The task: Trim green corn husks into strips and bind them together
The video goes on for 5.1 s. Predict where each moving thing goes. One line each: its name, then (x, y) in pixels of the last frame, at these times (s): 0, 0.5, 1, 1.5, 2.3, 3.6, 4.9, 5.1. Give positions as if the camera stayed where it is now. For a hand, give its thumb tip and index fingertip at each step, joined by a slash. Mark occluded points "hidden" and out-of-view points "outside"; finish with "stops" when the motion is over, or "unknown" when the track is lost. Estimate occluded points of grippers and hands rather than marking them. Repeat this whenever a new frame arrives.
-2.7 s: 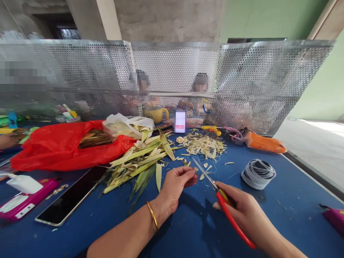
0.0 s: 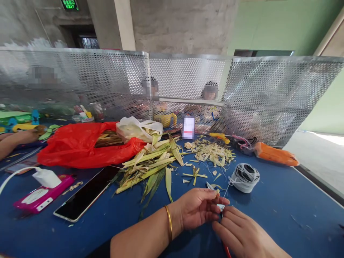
scissors with red and yellow handles: (222, 212) (222, 212) (222, 212) (222, 212) (285, 246) (272, 226) (275, 222) (275, 222)
spool of gray wire: (245, 178) (241, 179) (252, 181) (268, 185) (273, 184) stops
small folded husk piece: (217, 192) (216, 191) (214, 187) (213, 185) (211, 184) (219, 197) (211, 191) (215, 185)
thin cut length of wire: hidden hidden hidden hidden hidden (229, 199) (225, 221) (225, 220)
left hand: (219, 194)/(221, 198) (219, 191)/(218, 196) (216, 188)/(215, 192) (212, 185)/(213, 188) (209, 184)/(209, 188) (223, 199)/(218, 202) (212, 186)/(208, 188) (200, 177)/(198, 180)
right hand: (221, 235)/(210, 233) (234, 168)/(245, 164) (250, 176)/(247, 165) (261, 174)/(263, 167) outside/(262, 233) (253, 212)/(247, 207) (213, 191)/(212, 192) (217, 185)/(217, 188)

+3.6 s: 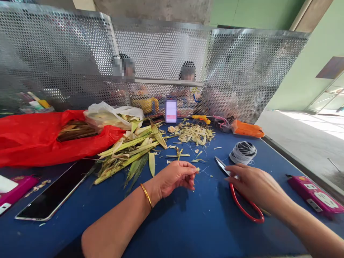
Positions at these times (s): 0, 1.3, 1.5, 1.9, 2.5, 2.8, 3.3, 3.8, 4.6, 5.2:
cross-shaped bundle of husk strips: (178, 154) (178, 154) (180, 153) (180, 155) (191, 159) (195, 160) (195, 165) (194, 161) stops
small folded husk piece: (197, 169) (192, 166) (195, 160) (190, 166) (196, 157) (199, 157) (197, 160) hidden hidden hidden
thin cut length of wire: (206, 169) (203, 187) stops
left hand: (201, 170)/(197, 174) (192, 161)/(189, 164) (182, 155)/(180, 158) (179, 151)/(179, 154) (189, 158)/(191, 158) (185, 151)/(188, 154) (199, 163)/(198, 160) (196, 162)/(196, 160) (196, 162)/(198, 161) (195, 158)/(197, 161)
right hand: (227, 177)/(223, 173) (193, 165)/(193, 167) (196, 160)/(197, 163) (193, 164)/(194, 168) (199, 156)/(199, 159) (199, 155)/(200, 158) (198, 157)/(200, 162) (201, 161)/(199, 163) (202, 162)/(196, 163) (200, 163)/(195, 163)

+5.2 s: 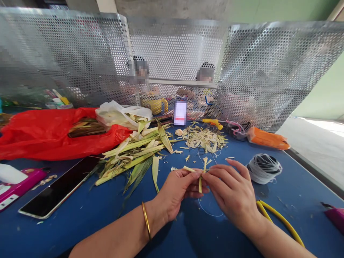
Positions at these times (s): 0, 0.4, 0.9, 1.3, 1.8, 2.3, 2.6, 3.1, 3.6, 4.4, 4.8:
cross-shaped bundle of husk strips: (202, 174) (201, 174) (200, 174) (202, 182) (203, 179) (204, 183) (200, 183) stops
thin cut length of wire: (211, 211) (211, 212) (204, 209) (211, 210) stops
left hand: (203, 171)/(206, 174) (205, 171)/(206, 175) (204, 171)/(202, 172) (207, 177)/(206, 184) (207, 177)/(204, 178) (209, 180)/(202, 178) (206, 180)/(200, 178) (207, 183)/(200, 179) (205, 180)/(201, 180) (208, 182)/(203, 181) (205, 182)/(203, 187)
right hand: (210, 179)/(203, 178) (210, 178)/(203, 176) (203, 190)/(194, 189) (211, 176)/(209, 181) (210, 176)/(210, 182) (210, 178)/(210, 185) (208, 176)/(208, 184) (206, 178)/(208, 185) (208, 176)/(208, 182) (206, 181)/(204, 187) (207, 182)/(205, 187)

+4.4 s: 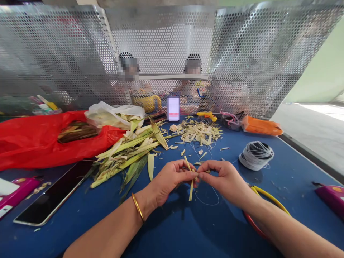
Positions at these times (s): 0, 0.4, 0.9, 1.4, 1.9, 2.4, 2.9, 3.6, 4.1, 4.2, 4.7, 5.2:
cross-shaped bundle of husk strips: (192, 176) (192, 175) (191, 175) (190, 174) (186, 164) (186, 165) (187, 166) (186, 165) (184, 161) (184, 162) (188, 167) (195, 176)
thin cut length of wire: (207, 200) (207, 199) (206, 199) (205, 199) (194, 189) (195, 192) (203, 199) (201, 200) (204, 198) (205, 198) (209, 196) (212, 195)
left hand: (200, 174)/(197, 173) (198, 174)/(197, 179) (198, 175)/(197, 176) (197, 172)/(195, 177) (191, 162)/(190, 169) (190, 162)/(191, 169) (191, 163)/(192, 169) (189, 162)/(190, 169) (186, 159)/(188, 165) (187, 160)/(190, 166) (191, 166)/(191, 169) (200, 175)/(202, 177)
right hand: (200, 173)/(198, 179) (201, 174)/(198, 179) (198, 171)/(196, 174) (201, 169)/(199, 172) (209, 195)/(206, 203) (207, 199)/(207, 198) (206, 185)/(204, 188) (204, 183)/(205, 187) (189, 182)/(191, 179) (189, 181)/(191, 181) (195, 169)/(198, 173) (195, 172)/(196, 173)

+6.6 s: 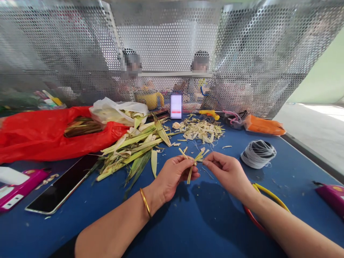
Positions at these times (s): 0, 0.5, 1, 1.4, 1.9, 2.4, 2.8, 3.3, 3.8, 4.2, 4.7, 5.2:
cross-shaped bundle of husk strips: (192, 162) (199, 178) (196, 163) (196, 167) (197, 165) (193, 162) (194, 164) (203, 182) (194, 161) (203, 177) (195, 166) (197, 163)
left hand: (197, 161)/(195, 163) (209, 179)/(205, 185) (201, 164)/(199, 165) (197, 172)/(199, 176) (203, 166)/(201, 167) (197, 163)/(197, 165) (197, 169)/(199, 172) (211, 191)/(205, 186) (195, 165)/(191, 162) (210, 186)/(203, 180) (198, 171)/(193, 168) (202, 167)/(195, 165)
right hand: (204, 161)/(206, 169) (204, 167)/(204, 174) (198, 166)/(204, 173) (204, 171)/(202, 179) (198, 169)/(203, 174) (203, 171)/(200, 179) (203, 174)/(204, 184) (201, 165)/(206, 172) (202, 168)/(207, 177) (199, 167)/(206, 174) (202, 168)/(205, 176) (200, 167)/(204, 175)

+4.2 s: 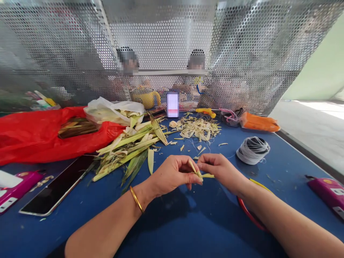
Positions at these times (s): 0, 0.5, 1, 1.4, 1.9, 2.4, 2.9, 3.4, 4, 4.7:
cross-shaped bundle of husk strips: (198, 173) (190, 163) (192, 161) (193, 171) (191, 159) (194, 171) (191, 159) (195, 170) (193, 162) (190, 164)
left hand: (204, 182)/(198, 176) (194, 169)/(189, 166) (197, 164)/(190, 162) (197, 177)/(192, 174) (194, 160)/(189, 160) (202, 177)/(195, 176) (195, 159)/(189, 160) (201, 176)/(196, 174) (196, 162)/(191, 162) (198, 170)/(196, 173)
right hand: (194, 164)/(202, 171) (197, 165)/(200, 173) (195, 165)/(199, 172) (196, 166)/(200, 174) (196, 161)/(198, 169) (196, 166)/(200, 173) (194, 161)/(197, 169) (196, 166)/(200, 172) (195, 166)/(195, 168) (197, 163)/(199, 169)

